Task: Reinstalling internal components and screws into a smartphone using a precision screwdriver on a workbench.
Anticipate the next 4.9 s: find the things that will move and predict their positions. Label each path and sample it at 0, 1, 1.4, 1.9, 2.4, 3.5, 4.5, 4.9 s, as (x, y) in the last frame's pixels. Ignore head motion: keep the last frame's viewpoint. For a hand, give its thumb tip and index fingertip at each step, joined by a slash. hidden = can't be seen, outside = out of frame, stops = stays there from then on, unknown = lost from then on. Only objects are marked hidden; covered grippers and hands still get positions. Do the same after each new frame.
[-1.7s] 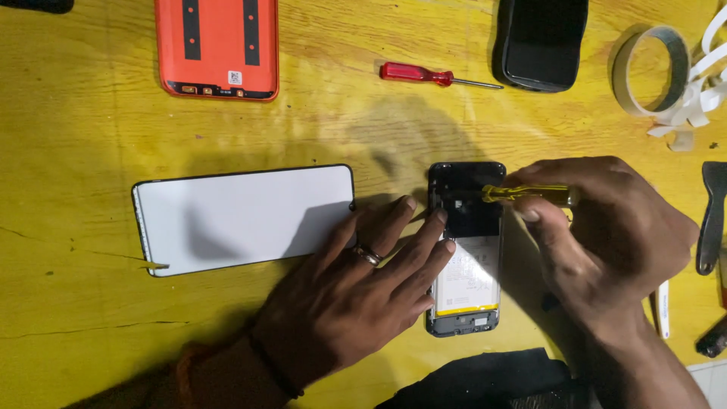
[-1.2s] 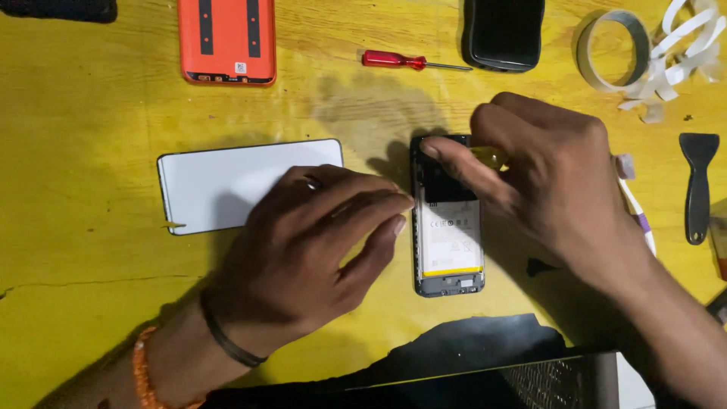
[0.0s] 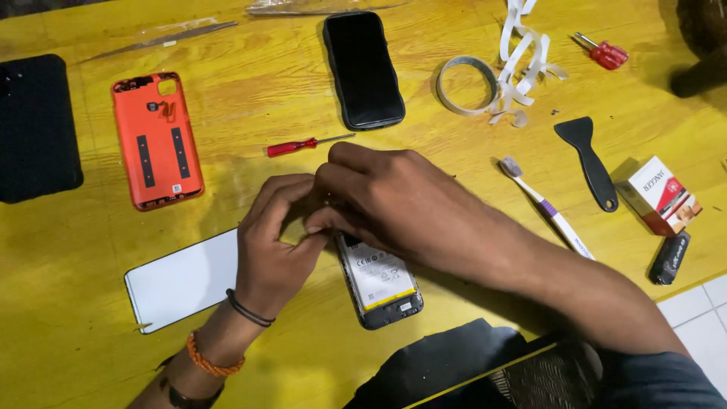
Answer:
white phone screen panel: (199, 278) (199, 278) (199, 278) (199, 278) (194, 264) (185, 252) stops
left hand: (319, 217)/(322, 194) (316, 221)/(327, 213) (312, 215)/(325, 205) (321, 213)/(324, 197) (230, 285)/(231, 229) (323, 222)/(330, 200) (368, 271)/(329, 212) (370, 267)/(335, 229)
right hand: (312, 218)/(330, 204) (324, 210)/(330, 205) (322, 226)/(305, 203) (314, 210)/(340, 197) (309, 227)/(344, 210) (319, 229)/(315, 222) (326, 210)/(324, 200) (320, 225)/(292, 211)

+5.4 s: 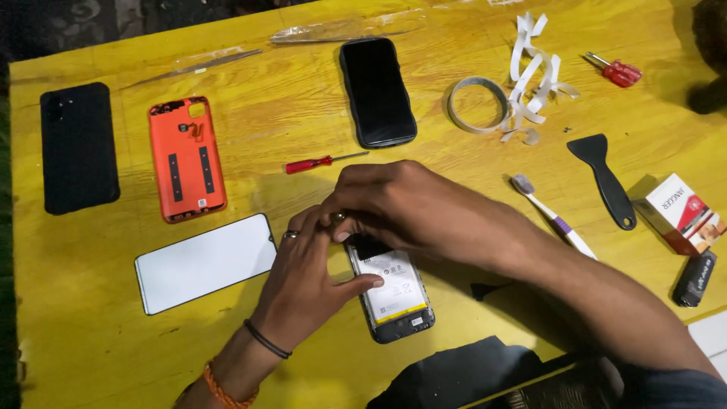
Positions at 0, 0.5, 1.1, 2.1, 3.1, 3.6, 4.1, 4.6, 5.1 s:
yellow-handled precision screwdriver: (338, 218) (333, 210) (335, 207) (491, 119) (460, 183) (457, 195) (444, 224) (441, 232) (439, 237)
left hand: (381, 280)/(345, 212) (379, 280)/(339, 210) (380, 280)/(349, 216) (379, 280)/(344, 199) (380, 281)/(347, 202) (381, 283)/(349, 203) (381, 267)/(372, 243) (382, 267)/(375, 251) (378, 262)/(377, 254)
right hand: (336, 229)/(312, 221) (329, 222)/(328, 215) (334, 218)/(327, 213) (499, 127)/(506, 100) (446, 186)/(457, 183) (450, 181)/(459, 178) (460, 221)/(462, 197) (456, 236)/(459, 208) (453, 242)/(457, 213)

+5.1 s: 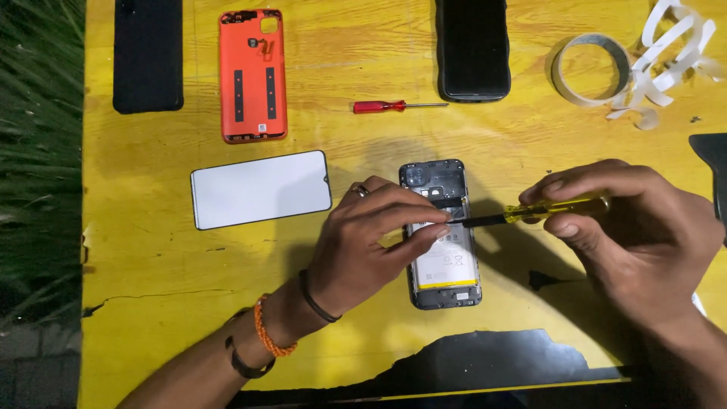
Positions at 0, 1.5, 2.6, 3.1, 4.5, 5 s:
yellow-handled precision screwdriver: (526, 214) (518, 219) (541, 177) (555, 149) (493, 136) (480, 136)
left hand: (445, 227)/(446, 217) (442, 224)/(443, 218) (405, 213)/(430, 197) (414, 228)/(434, 210) (404, 230)/(426, 211) (401, 235)/(422, 211)
right hand: (544, 222)/(556, 190) (526, 231)/(555, 195) (561, 167)/(585, 151) (584, 129)/(600, 118) (502, 127)/(520, 104) (499, 122)/(513, 102)

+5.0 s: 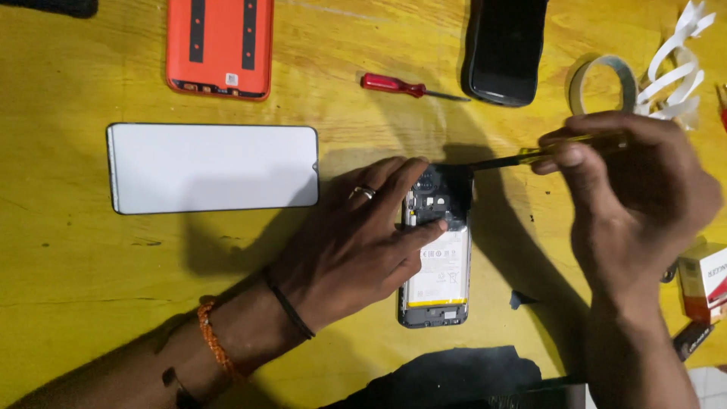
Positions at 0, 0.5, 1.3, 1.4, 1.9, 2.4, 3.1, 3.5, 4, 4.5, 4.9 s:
yellow-handled precision screwdriver: (536, 156) (557, 307) (531, 316) (529, 315) (523, 339) (524, 331) (518, 326) (511, 327) (522, 329) (521, 328) (516, 331)
left hand: (405, 246)/(438, 224) (431, 268)/(443, 233) (443, 292)/(454, 245) (438, 293)/(453, 244) (430, 293)/(452, 242) (447, 282)/(456, 251) (501, 332)/(499, 318) (504, 338)/(506, 320) (505, 327)/(516, 317) (494, 326)/(499, 326) (490, 322)/(501, 326)
right hand: (567, 146)/(589, 126) (609, 312)/(607, 292) (560, 327)/(572, 302) (558, 326)/(571, 301) (528, 359)/(542, 338) (504, 338)/(525, 327) (539, 358)/(543, 310) (517, 353)/(552, 317) (543, 356)/(555, 310) (534, 360)/(539, 320) (523, 361)/(538, 321)

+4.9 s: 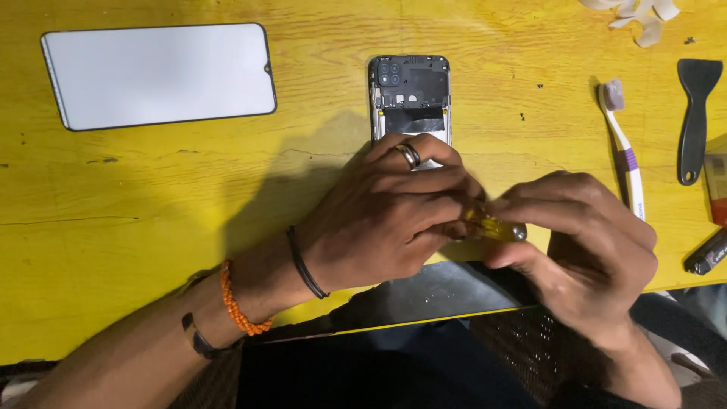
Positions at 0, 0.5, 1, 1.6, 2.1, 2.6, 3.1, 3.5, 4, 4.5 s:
yellow-handled precision screwdriver: (485, 226) (486, 222) (495, 243) (498, 233) (489, 234) (488, 232) (487, 231) (484, 240) (485, 239) (497, 247)
left hand: (459, 222)/(469, 223) (457, 222)/(467, 220) (463, 223)/(471, 232) (463, 233)/(464, 224) (421, 237)/(426, 202) (415, 233)/(421, 208) (416, 235)/(425, 207) (419, 240)/(433, 200) (418, 241)/(438, 199) (423, 240)/(442, 199)
right hand: (491, 254)/(509, 213) (497, 241)/(510, 206) (497, 271)/(493, 227) (503, 258)/(501, 224) (477, 259)/(516, 222) (501, 249)/(502, 224) (484, 255)/(520, 229) (496, 261)/(501, 235) (475, 261)/(509, 233) (492, 254)/(480, 247)

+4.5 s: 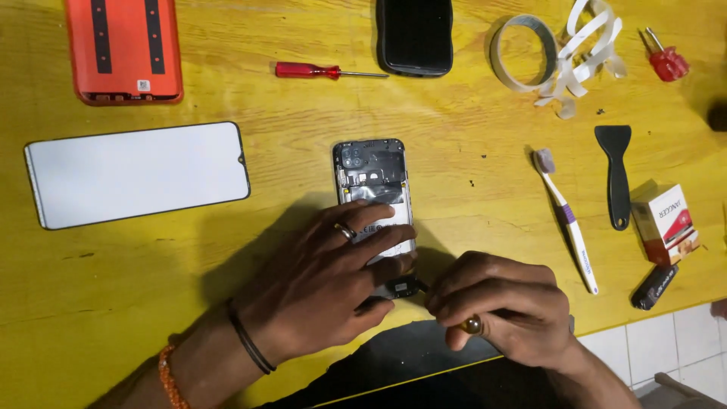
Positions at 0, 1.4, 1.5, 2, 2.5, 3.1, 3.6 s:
yellow-handled precision screwdriver: (457, 315) (471, 296) (484, 283) (570, 182) (544, 184) (541, 183) (526, 252)
left hand: (394, 303)/(407, 265) (405, 287)/(423, 254) (406, 284)/(426, 251) (404, 276)/(422, 238) (405, 274)/(424, 236) (405, 274)/(423, 237) (427, 267)/(423, 245)
right hand: (452, 322)/(442, 315) (450, 319)/(457, 285) (493, 312)/(492, 280) (614, 181)/(615, 171) (578, 179)/(580, 174) (567, 180)/(572, 170) (586, 243)/(567, 226)

